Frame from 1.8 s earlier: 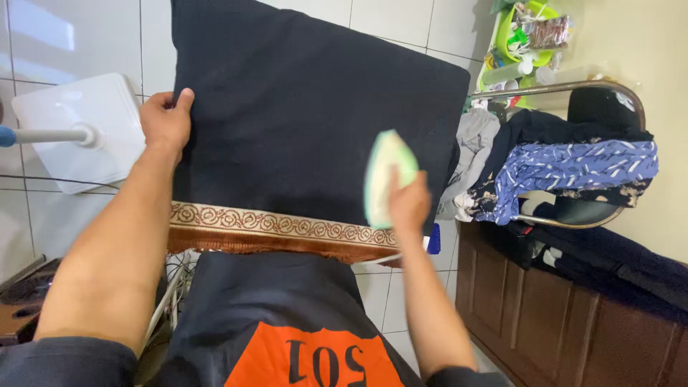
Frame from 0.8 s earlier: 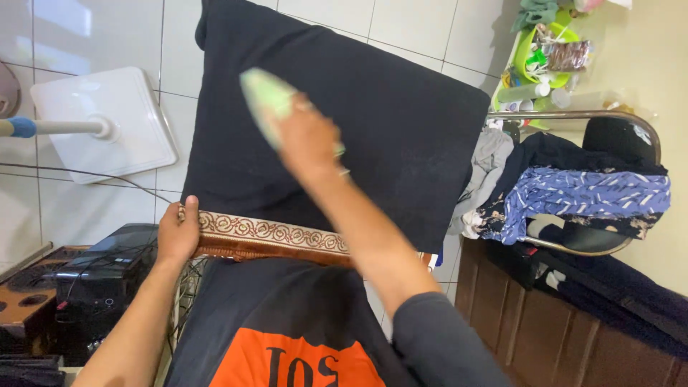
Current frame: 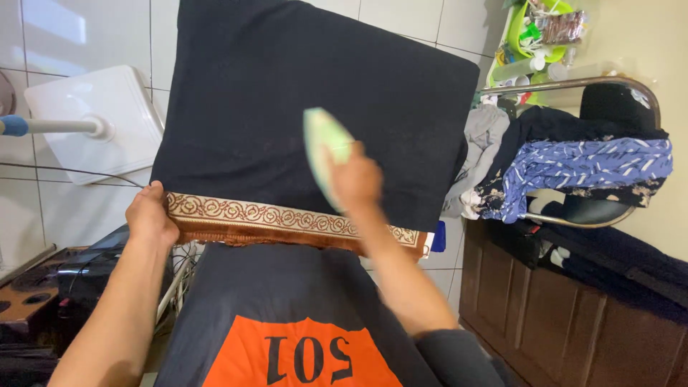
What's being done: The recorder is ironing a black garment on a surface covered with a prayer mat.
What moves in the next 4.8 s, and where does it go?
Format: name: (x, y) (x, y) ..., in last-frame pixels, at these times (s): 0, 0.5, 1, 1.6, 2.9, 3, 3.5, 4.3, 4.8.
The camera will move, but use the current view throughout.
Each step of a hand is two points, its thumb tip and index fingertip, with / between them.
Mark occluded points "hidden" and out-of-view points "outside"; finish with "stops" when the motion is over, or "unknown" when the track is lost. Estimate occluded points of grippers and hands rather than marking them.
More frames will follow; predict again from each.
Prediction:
green and cream iron: (330, 156) (370, 183) (334, 179) (382, 189) (374, 187) (394, 193) (266, 189) (358, 187) (356, 199)
black garment: (317, 113) (304, 117) (309, 119) (312, 117) (299, 121) (298, 122) (312, 127) stops
left hand: (156, 183)/(160, 184) (150, 184)/(153, 180) (157, 183)/(157, 179) (158, 185)/(159, 181) (131, 173)/(125, 164) (126, 175)/(136, 163) (166, 188)/(150, 181) (182, 202)/(155, 189) (175, 201)/(171, 201)
right hand: (325, 148)/(352, 152) (372, 176)/(391, 186) (325, 190)/(341, 177) (384, 182)/(399, 191) (377, 179)/(393, 186) (397, 184)/(411, 191) (243, 209)/(262, 187) (344, 194)/(360, 180) (433, 240)/(431, 238)

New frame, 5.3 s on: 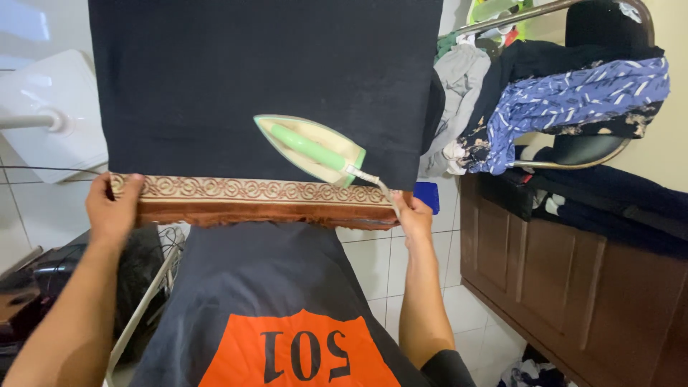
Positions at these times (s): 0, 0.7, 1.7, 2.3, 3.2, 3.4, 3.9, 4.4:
green and cream iron: (313, 149) (313, 149) (178, 147) (403, 161) (388, 61) (329, 22) (141, 9) (395, 31)
black garment: (264, 82) (263, 89) (276, 75) (267, 71) (267, 71) (267, 71) (267, 55) (252, 50)
brown patterned prayer mat: (258, 198) (243, 189) stops
left hand: (138, 179)/(122, 176) (92, 152)/(92, 161) (78, 160)/(65, 154) (205, 171)/(182, 134) (184, 138)/(173, 114) outside (86, 10)/(122, 40) (65, 16)/(89, 40)
right hand: (396, 194)/(394, 197) (393, 158)/(408, 145) (159, 171)/(167, 143) (418, 142)/(427, 151) (413, 27)/(422, 37) outside/(358, 2) (118, 34)/(134, 6) outside/(428, 7)

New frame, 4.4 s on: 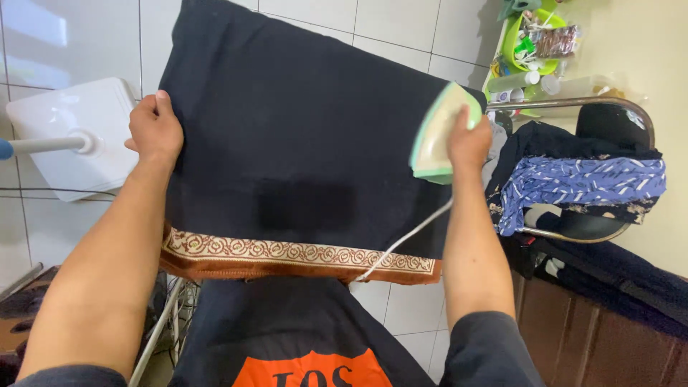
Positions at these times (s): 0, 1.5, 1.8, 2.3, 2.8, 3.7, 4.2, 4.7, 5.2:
green and cream iron: (444, 134) (261, 197) (315, 203) (282, 225) (422, 228) (265, 231) (359, 214) (421, 122) (443, 155)
black garment: (319, 138) (316, 151) (306, 153) (321, 159) stops
left hand: (164, 97)/(177, 115) (148, 206)/(132, 199) (128, 225)/(116, 220) (167, 234)/(166, 228) (201, 234)/(203, 231) (169, 241)/(178, 245) (226, 234)/(231, 242) (225, 235)/(231, 246) (221, 233)/(226, 248)
right hand: (461, 105)/(472, 115) (239, 213)/(256, 187) (311, 203)/(328, 193) (259, 243)/(272, 215) (429, 221)/(435, 214) (237, 253)/(246, 223) (358, 216)/(372, 200) (434, 91)/(440, 97) (453, 135)/(467, 140)

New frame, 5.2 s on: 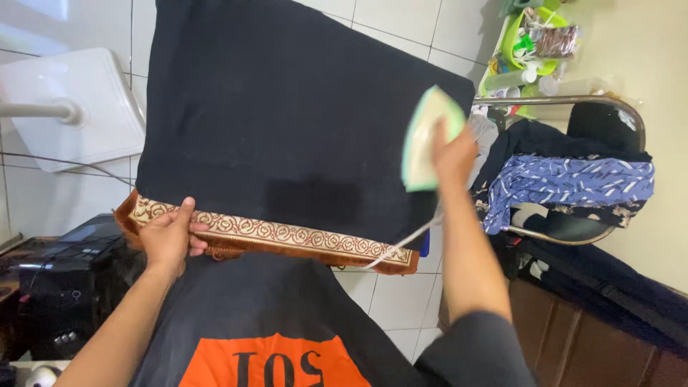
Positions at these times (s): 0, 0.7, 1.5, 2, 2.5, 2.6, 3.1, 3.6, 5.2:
green and cream iron: (430, 140) (377, 217) (212, 95) (401, 127) (326, 213) (323, 212) (351, 208) (307, 243) (309, 244)
black garment: (301, 124) (301, 124) (301, 124) (301, 124) (301, 124) (301, 124) (291, 138) (291, 127) outside
left hand: (190, 201)/(196, 217) (150, 197)/(150, 207) (162, 195)/(165, 202) (180, 193)/(184, 203) (210, 193)/(204, 219) (209, 192)/(204, 221) (210, 190)/(200, 216) (227, 155)/(238, 166) outside
right hand: (441, 119)/(456, 126) (377, 212)/(389, 203) (203, 92)/(228, 79) (412, 100)/(430, 105) (323, 215)/(345, 204) (320, 216)/(337, 204) (348, 204)/(366, 200) (289, 257)/(302, 236) outside

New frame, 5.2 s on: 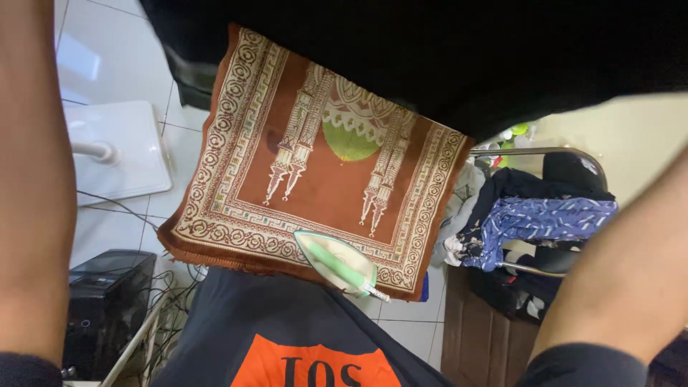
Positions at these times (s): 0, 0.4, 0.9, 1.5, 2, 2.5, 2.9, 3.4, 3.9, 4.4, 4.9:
green and cream iron: (339, 263) (339, 263) (339, 263) (334, 256) (412, 218) (375, 129) (296, 154) (409, 227) (270, 210) (393, 236) (270, 170)
black garment: (419, 52) (352, 144) (347, 161) (343, 159) (339, 153) (343, 154) (348, 161) (339, 164) (340, 164) (337, 162) (343, 161)
left hand: outside (218, 172)/(229, 160) (226, 196)/(224, 198) (213, 138)/(205, 142) (235, 99)/(215, 101) (239, 107)/(217, 103) (210, 187)/(188, 168) (198, 185)/(191, 191) (193, 184)/(189, 190) (188, 186)/(185, 191) (191, 191)/(190, 197)
right hand: outside/(667, 12) (597, 257)/(581, 232) (464, 278)/(458, 273) (328, 273)/(343, 259) (421, 213)/(421, 223) (378, 116)/(387, 131) (293, 154)/(312, 156) (413, 221)/(420, 229) (258, 230)/(273, 215) (395, 232)/(406, 238) (257, 178)/(282, 165)

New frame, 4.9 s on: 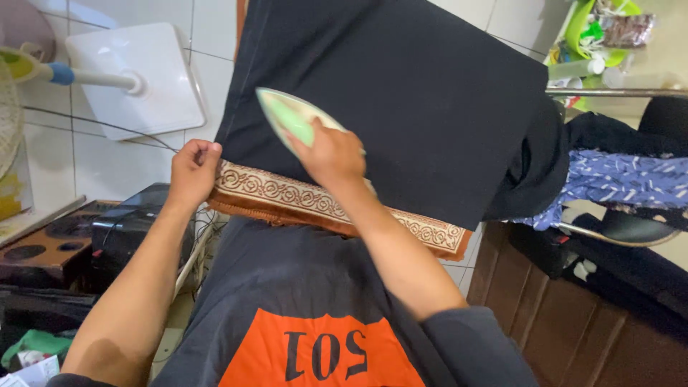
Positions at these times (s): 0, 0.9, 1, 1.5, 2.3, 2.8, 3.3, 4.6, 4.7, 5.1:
green and cream iron: (301, 126) (346, 155) (406, 159) (421, 67) (372, 41) (280, 94) (274, 119) (347, 175) (394, 188) (425, 200)
black garment: (385, 113) (388, 101) (388, 101) (391, 94) (398, 87) (380, 100) (386, 98) (378, 109) stops
left hand: (217, 147)/(216, 153) (205, 109)/(200, 107) (233, 72)/(224, 71) outside (263, 52)/(248, 58) (233, 166)/(226, 164) (225, 159)/(228, 163) (219, 148)/(214, 153) (218, 149)/(212, 152) (211, 151)/(203, 151)
right hand: (287, 137)/(314, 119) (347, 158)/(372, 158) (408, 152)/(425, 166) (436, 34)/(440, 58) (371, 9)/(388, 32) (258, 94)/(287, 81) (247, 130)/(276, 117) (343, 189)/(364, 181) (393, 199)/(413, 190) (425, 210)/(441, 200)

